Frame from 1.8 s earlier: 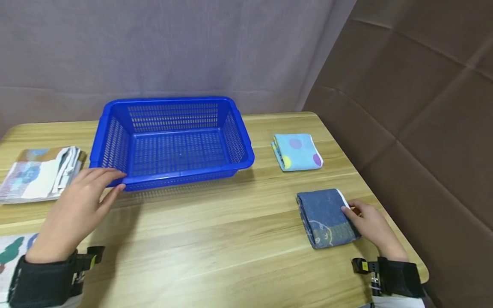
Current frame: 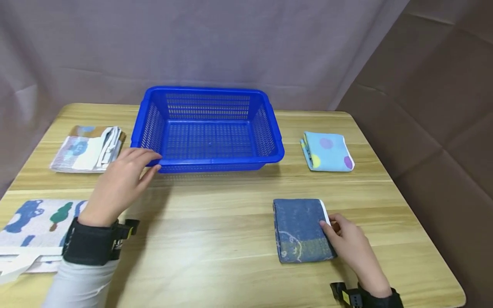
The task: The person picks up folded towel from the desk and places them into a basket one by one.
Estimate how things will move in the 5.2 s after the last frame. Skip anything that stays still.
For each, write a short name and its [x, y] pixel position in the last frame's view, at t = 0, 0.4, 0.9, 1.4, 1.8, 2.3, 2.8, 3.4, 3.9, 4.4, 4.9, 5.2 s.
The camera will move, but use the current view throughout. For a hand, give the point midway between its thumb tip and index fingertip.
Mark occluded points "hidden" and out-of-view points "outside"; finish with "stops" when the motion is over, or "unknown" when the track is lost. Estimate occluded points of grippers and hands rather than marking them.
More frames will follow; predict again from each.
dark blue folded towel: [303, 230] [292, 233] [271, 236] [253, 236] [243, 237] [230, 239] [226, 238] [226, 238] [226, 238] [223, 238] [223, 238] [222, 231]
left hand: [170, 162] [170, 162] [170, 162] [171, 161] [171, 162] [171, 161] [174, 157] [175, 200] [192, 220] [207, 237] [209, 234] [209, 230]
right hand: [329, 219] [317, 221] [297, 221] [280, 220] [269, 222] [257, 224] [260, 219] [265, 218] [265, 226] [253, 227] [252, 229] [247, 227]

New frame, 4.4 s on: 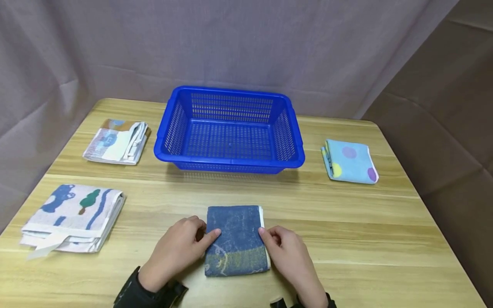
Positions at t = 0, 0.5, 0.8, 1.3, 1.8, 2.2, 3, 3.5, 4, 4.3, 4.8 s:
dark blue folded towel: [236, 240] [236, 239] [236, 233] [238, 227] [239, 227] [242, 225] [239, 225] [244, 217] [243, 232] [244, 224] [247, 181]
left hand: [221, 237] [223, 234] [223, 230] [228, 220] [226, 220] [228, 217] [226, 210] [227, 202] [226, 209] [226, 203] [229, 166]
right hand: [268, 232] [266, 234] [262, 231] [268, 224] [270, 221] [279, 214] [270, 217] [274, 208] [272, 220] [273, 212] [278, 174]

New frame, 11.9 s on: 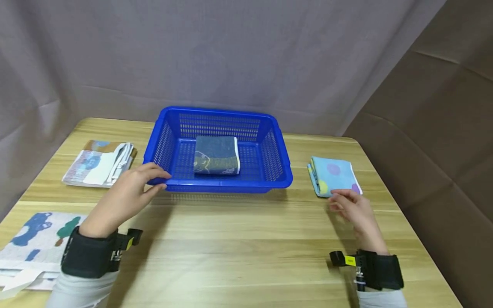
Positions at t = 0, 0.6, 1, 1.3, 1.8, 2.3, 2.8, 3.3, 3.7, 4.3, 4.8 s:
light blue polka-dot folded towel: [334, 177] [334, 177] [333, 178] [334, 177] [332, 186] [328, 200] [319, 216] [313, 225] [305, 232] [295, 238] [278, 242]
right hand: [338, 191] [364, 173] [359, 175] [358, 178] [358, 186] [355, 198] [346, 209] [340, 218] [333, 223] [322, 228] [304, 231]

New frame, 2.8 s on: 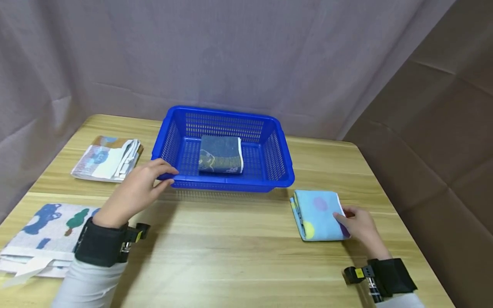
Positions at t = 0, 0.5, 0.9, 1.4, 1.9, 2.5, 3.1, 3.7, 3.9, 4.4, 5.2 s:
light blue polka-dot folded towel: [319, 216] [313, 224] [305, 230] [296, 236] [279, 239] [260, 243] [244, 249] [231, 249] stops
left hand: [185, 177] [185, 176] [185, 176] [185, 176] [185, 176] [185, 176] [185, 176] [185, 176] [186, 176] [188, 192] [216, 244]
right hand: [345, 210] [339, 218] [332, 223] [321, 228] [305, 230] [286, 233] [271, 239] [259, 241] [260, 239] [270, 228] [263, 234]

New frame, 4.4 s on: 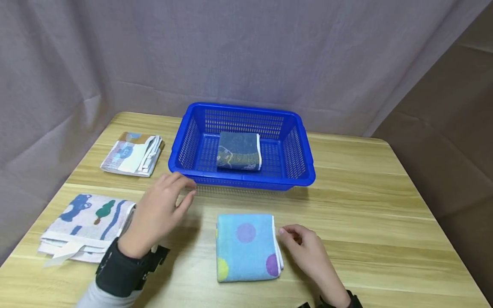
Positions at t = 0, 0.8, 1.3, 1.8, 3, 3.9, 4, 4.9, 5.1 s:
light blue polka-dot folded towel: [248, 247] [248, 247] [248, 247] [247, 245] [248, 237] [252, 234] [254, 234] [254, 239] [254, 239]
left hand: [204, 189] [231, 242] [232, 240] [232, 237] [241, 221] [239, 218] [238, 220] [242, 232] [240, 234]
right hand: [288, 228] [281, 234] [279, 236] [276, 236] [274, 229] [280, 226] stops

